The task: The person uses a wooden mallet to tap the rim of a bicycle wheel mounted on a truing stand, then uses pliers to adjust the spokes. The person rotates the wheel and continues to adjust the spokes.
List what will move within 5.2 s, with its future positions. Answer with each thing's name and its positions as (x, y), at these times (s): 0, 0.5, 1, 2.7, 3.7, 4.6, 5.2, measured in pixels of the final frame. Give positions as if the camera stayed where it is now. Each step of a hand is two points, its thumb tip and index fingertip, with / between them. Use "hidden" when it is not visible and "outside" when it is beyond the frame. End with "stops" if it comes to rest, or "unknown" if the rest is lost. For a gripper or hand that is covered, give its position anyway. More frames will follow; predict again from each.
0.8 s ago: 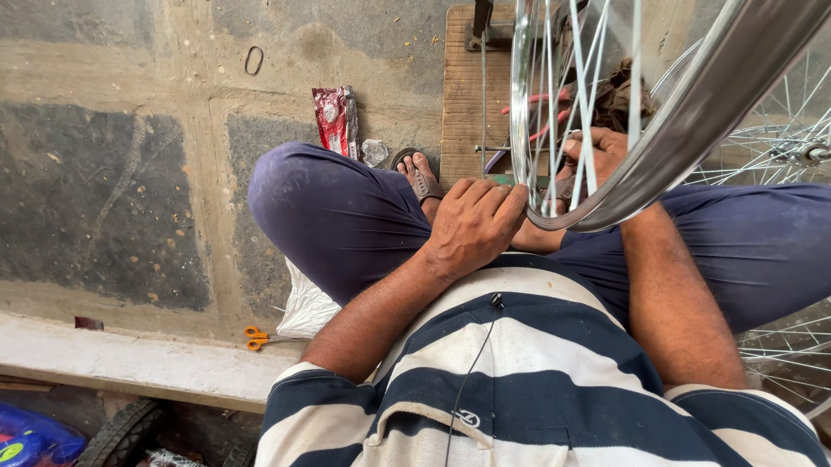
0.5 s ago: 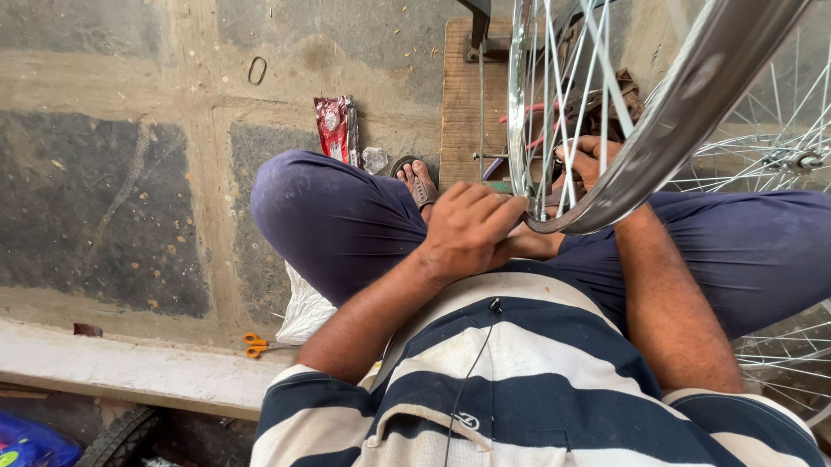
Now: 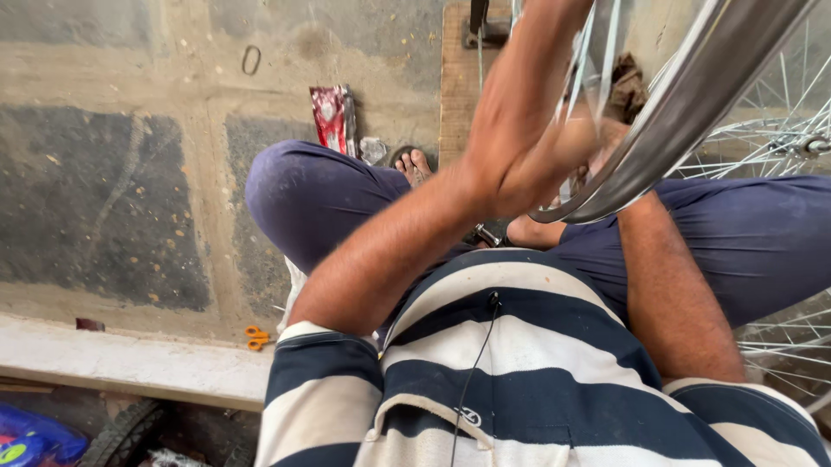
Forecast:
silver spoked bicycle wheel: (649, 91) (614, 98) (614, 98) (614, 98) (541, 67) (501, 54) outside
left hand: (580, 157)/(595, 67) (448, 107)/(458, 108) (459, 107)/(462, 110) (472, 121)/(469, 115) (505, 6)/outside (455, 133)/(459, 107) (620, 185)/(591, 120)
right hand: (568, 121)/(570, 124) (562, 128)/(561, 134) (561, 132)/(559, 138) (559, 135)/(554, 126) (509, 159)/(537, 96) (503, 160)/(528, 96) (534, 143)/(540, 83)

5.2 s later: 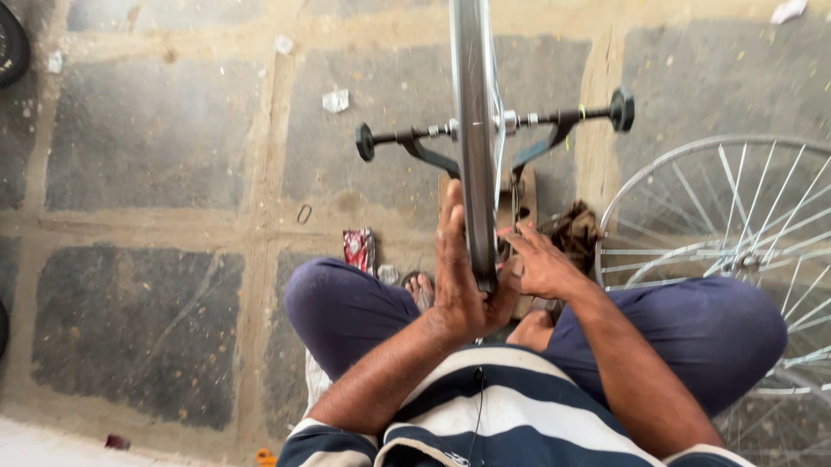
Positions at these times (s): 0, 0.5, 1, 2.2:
silver spoked bicycle wheel: (478, 130) (486, 156) (497, 144) (497, 144)
left hand: (504, 259)/(454, 211) (502, 283)/(459, 232) (394, 117)/(384, 123) (398, 135)/(382, 131)
right hand: (502, 270)/(502, 230) (531, 114)/(543, 97) (562, 103)/(582, 103) (568, 107)/(595, 85)

